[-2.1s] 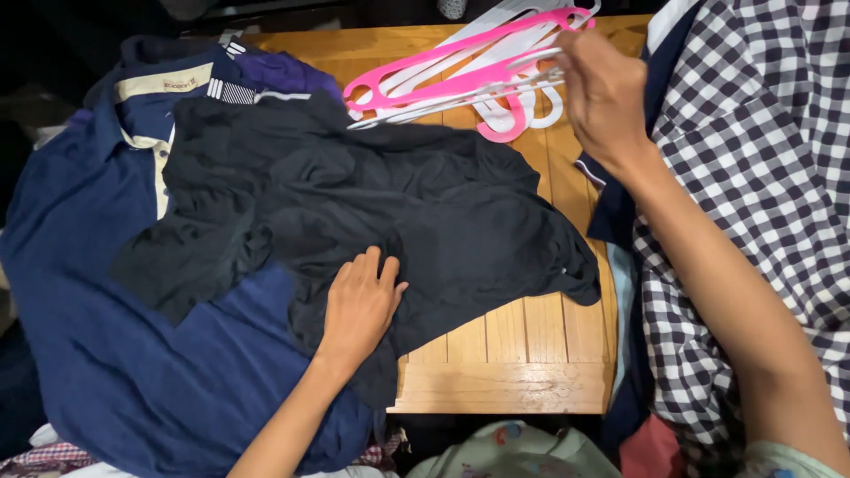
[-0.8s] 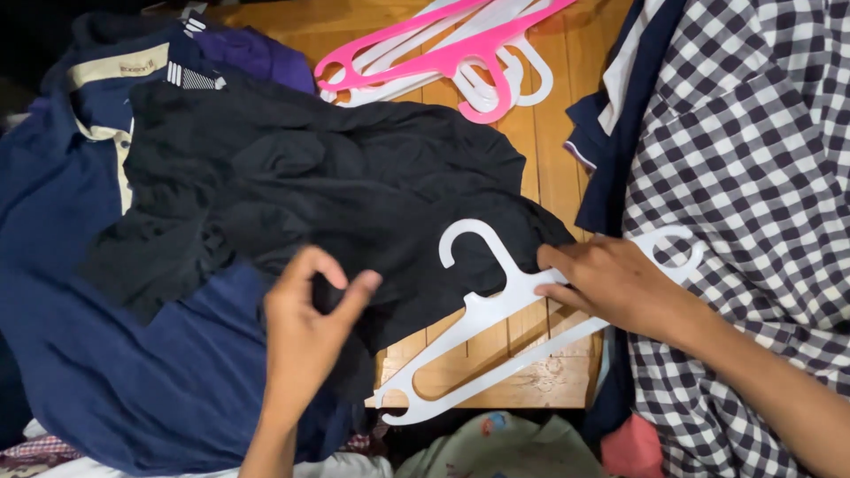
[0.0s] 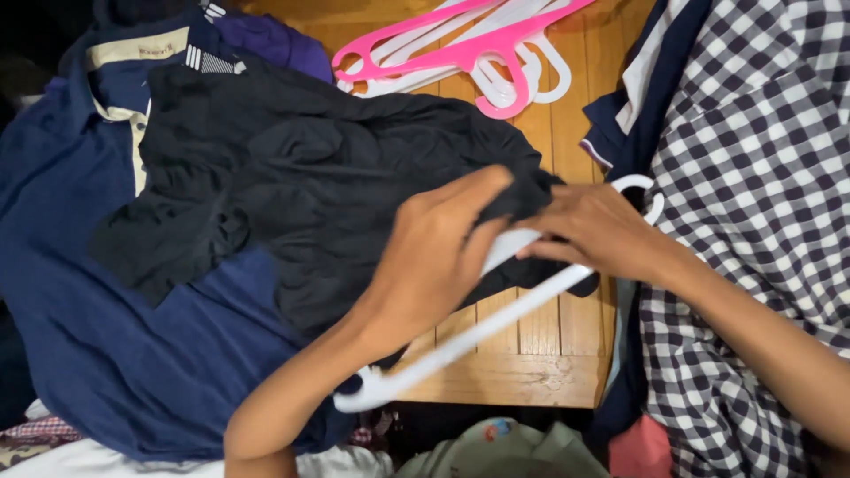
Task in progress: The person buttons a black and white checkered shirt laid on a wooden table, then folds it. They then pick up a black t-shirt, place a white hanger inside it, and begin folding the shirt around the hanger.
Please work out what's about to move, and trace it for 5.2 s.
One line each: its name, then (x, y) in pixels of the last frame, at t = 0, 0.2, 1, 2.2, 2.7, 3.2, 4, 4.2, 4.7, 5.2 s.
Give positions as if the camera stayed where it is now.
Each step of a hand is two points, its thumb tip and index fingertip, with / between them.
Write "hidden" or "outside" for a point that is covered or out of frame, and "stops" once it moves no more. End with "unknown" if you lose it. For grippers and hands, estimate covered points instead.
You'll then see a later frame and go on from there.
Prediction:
black t-shirt: (332, 193) (338, 177) (351, 171) (345, 185) (365, 218) (353, 215) (366, 203) (368, 201) (370, 200) (376, 191)
white plastic hanger: (498, 272) (532, 265) (522, 262) (370, 315) (354, 352) (390, 370) (386, 343) (390, 328) (396, 332) (339, 302)
left hand: (507, 215)/(520, 185) (542, 232)/(564, 195) (492, 286)/(475, 238) (461, 257)/(490, 244) (534, 345)/(544, 331) (422, 175)/(420, 156) (472, 181)/(459, 183) (493, 247)/(465, 201) (501, 232)/(467, 208) (505, 217)/(491, 227)
right hand: (524, 257)/(522, 242) (555, 226)/(561, 212) (542, 219)/(558, 172) (539, 227)/(539, 174) (580, 233)/(525, 197) (535, 234)/(528, 201) (545, 213)/(560, 144) (549, 197)/(566, 128) (543, 204)/(554, 149) (546, 194)/(556, 140)

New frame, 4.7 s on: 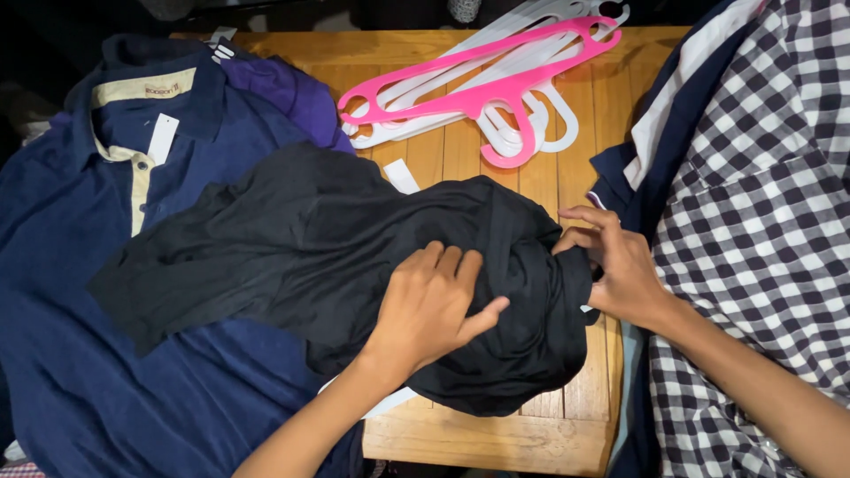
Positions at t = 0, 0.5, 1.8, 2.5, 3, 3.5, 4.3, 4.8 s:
black t-shirt: (369, 266) (377, 260) (424, 215) (436, 221) (449, 228) (451, 214) (441, 216) (435, 216)
white plastic hanger: (392, 400) (334, 366) (307, 254) (381, 278) (390, 304) (617, 275) (603, 267) (594, 296)
left hand: (505, 302)/(469, 271) (509, 294)/(495, 300) (405, 230)/(411, 234) (386, 215)/(371, 219) (413, 237)/(396, 243) (273, 172)/(272, 185) (371, 316)/(375, 323) (495, 282)/(478, 236)
right hand: (548, 267)/(561, 215) (552, 258)/(563, 207) (602, 220)/(646, 202) (601, 229)/(637, 192) (610, 240)/(630, 195) (609, 217)/(646, 183) (621, 218)/(644, 184) (580, 257)/(591, 204)

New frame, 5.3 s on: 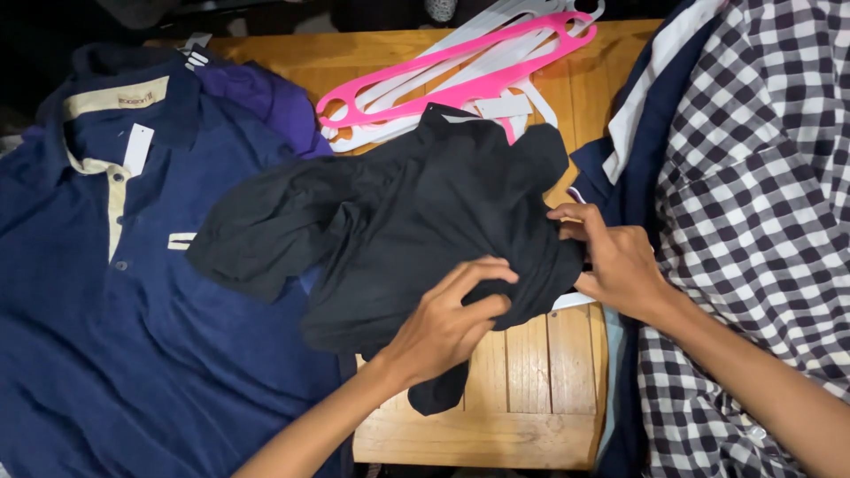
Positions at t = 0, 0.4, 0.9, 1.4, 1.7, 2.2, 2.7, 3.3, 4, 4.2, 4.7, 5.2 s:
black t-shirt: (412, 232) (419, 245) (430, 259) (431, 254) (426, 253) (427, 230) (433, 224) (431, 238) (429, 236) (430, 248) (433, 263) (437, 280)
white plastic hanger: (571, 301) (583, 295) (520, 219) (459, 147) (463, 149) (517, 96) (517, 100) (499, 116) (494, 127) (492, 170) (490, 207) (495, 217)
left hand: (501, 310)/(508, 312) (517, 344)/(515, 332) (427, 233)/(414, 242) (431, 267)/(436, 279) (388, 231)/(388, 240) (296, 194)/(291, 199) (407, 254)/(412, 245) (459, 316)/(459, 301) (482, 296)/(472, 298) (500, 341)/(488, 338) (523, 363)/(521, 359) (318, 199)/(314, 231)
right hand: (549, 258)/(553, 210) (556, 250)/(567, 212) (559, 258)/(573, 224) (570, 236)/(588, 199) (570, 240)/(599, 204) (590, 207)/(631, 187) (597, 208)/(625, 180) (582, 217)/(611, 181) (577, 227)/(607, 184) (582, 227)/(607, 187) (578, 229)/(617, 197) (598, 220)/(639, 204)

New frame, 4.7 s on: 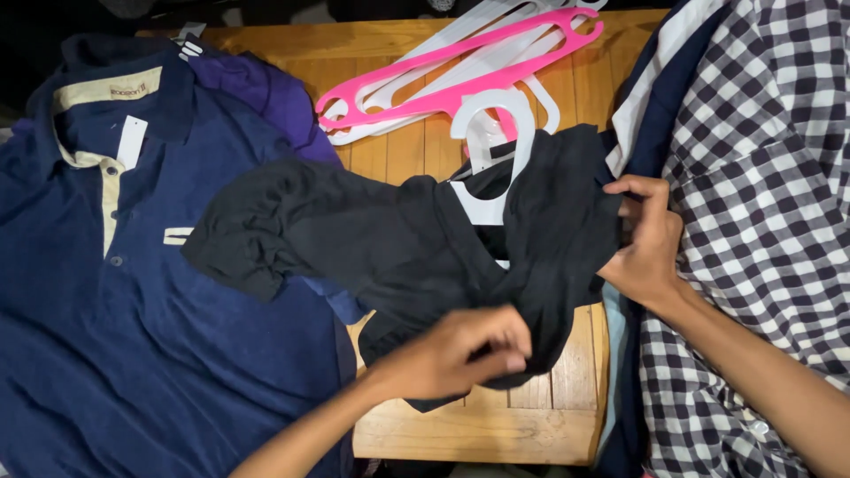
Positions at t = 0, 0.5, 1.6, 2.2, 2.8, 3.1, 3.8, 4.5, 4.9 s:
black t-shirt: (432, 259) (436, 277) (439, 291) (439, 275) (433, 262) (432, 263) (421, 258) (445, 243) (429, 263)
white plastic hanger: (489, 202) (494, 212) (474, 233) (403, 218) (392, 205) (385, 207) (344, 199) (351, 178) (382, 208)
left hand: (523, 360)/(521, 356) (314, 194)/(310, 227) (394, 263)/(377, 260) (347, 251)/(317, 241) (342, 238)/(318, 234) (336, 241)/(312, 241) (297, 234)/(279, 241) (315, 218)/(292, 235) (333, 238)/(312, 245)
right hand: (579, 224)/(618, 191) (599, 215)/(640, 199) (584, 227)/(624, 198) (644, 192)/(654, 176) (582, 202)/(576, 196) (611, 189)/(607, 219) (565, 212)/(568, 202) (648, 185)/(651, 203) (592, 187)/(593, 217)

